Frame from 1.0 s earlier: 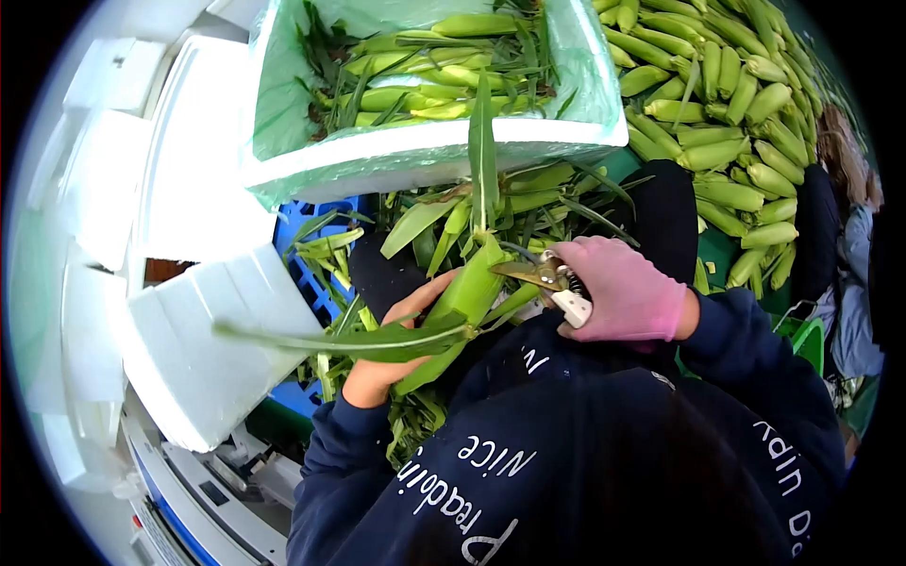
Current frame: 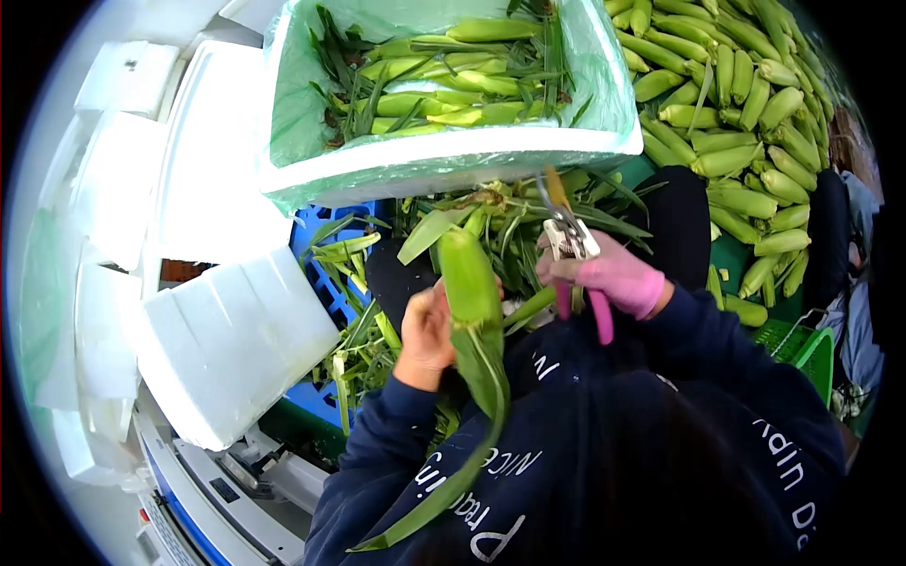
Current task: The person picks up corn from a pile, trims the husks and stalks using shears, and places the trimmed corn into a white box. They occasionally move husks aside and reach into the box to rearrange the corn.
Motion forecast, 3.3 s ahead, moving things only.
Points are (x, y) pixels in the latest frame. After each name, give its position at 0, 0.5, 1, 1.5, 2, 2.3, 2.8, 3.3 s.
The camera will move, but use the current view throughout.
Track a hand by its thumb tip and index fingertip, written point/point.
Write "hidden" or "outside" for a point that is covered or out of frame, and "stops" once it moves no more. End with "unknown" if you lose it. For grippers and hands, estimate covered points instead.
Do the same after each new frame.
pink-handled shears: (571, 243) (721, 203) (752, 266) (767, 330) (808, 387) hidden (769, 109) (709, 166)
green corn ear with long leaves: (470, 283) (696, 187) hidden hidden hidden hidden hidden hidden
bunch of corn husk leaves: (484, 396) (529, 241) (378, 213) (321, 272) hidden hidden hidden hidden
green corn ear in husk: (491, 30) (491, 30) (491, 30) (491, 30) (491, 30) (491, 30) (491, 30) (513, 31)
left hand: (432, 295)/(480, 262) (604, 261)/(611, 225) (437, 237)/(420, 224) (354, 293)/(329, 284) (486, 297)/(475, 274) (500, 261)/(492, 245) (417, 38)/(418, 38) (504, 44)/(502, 22)
right hand: (556, 287)/(545, 263) (729, 192)/(696, 177) (780, 266)/(754, 251) (802, 335)/(762, 303) (832, 397)/(808, 340) unknown

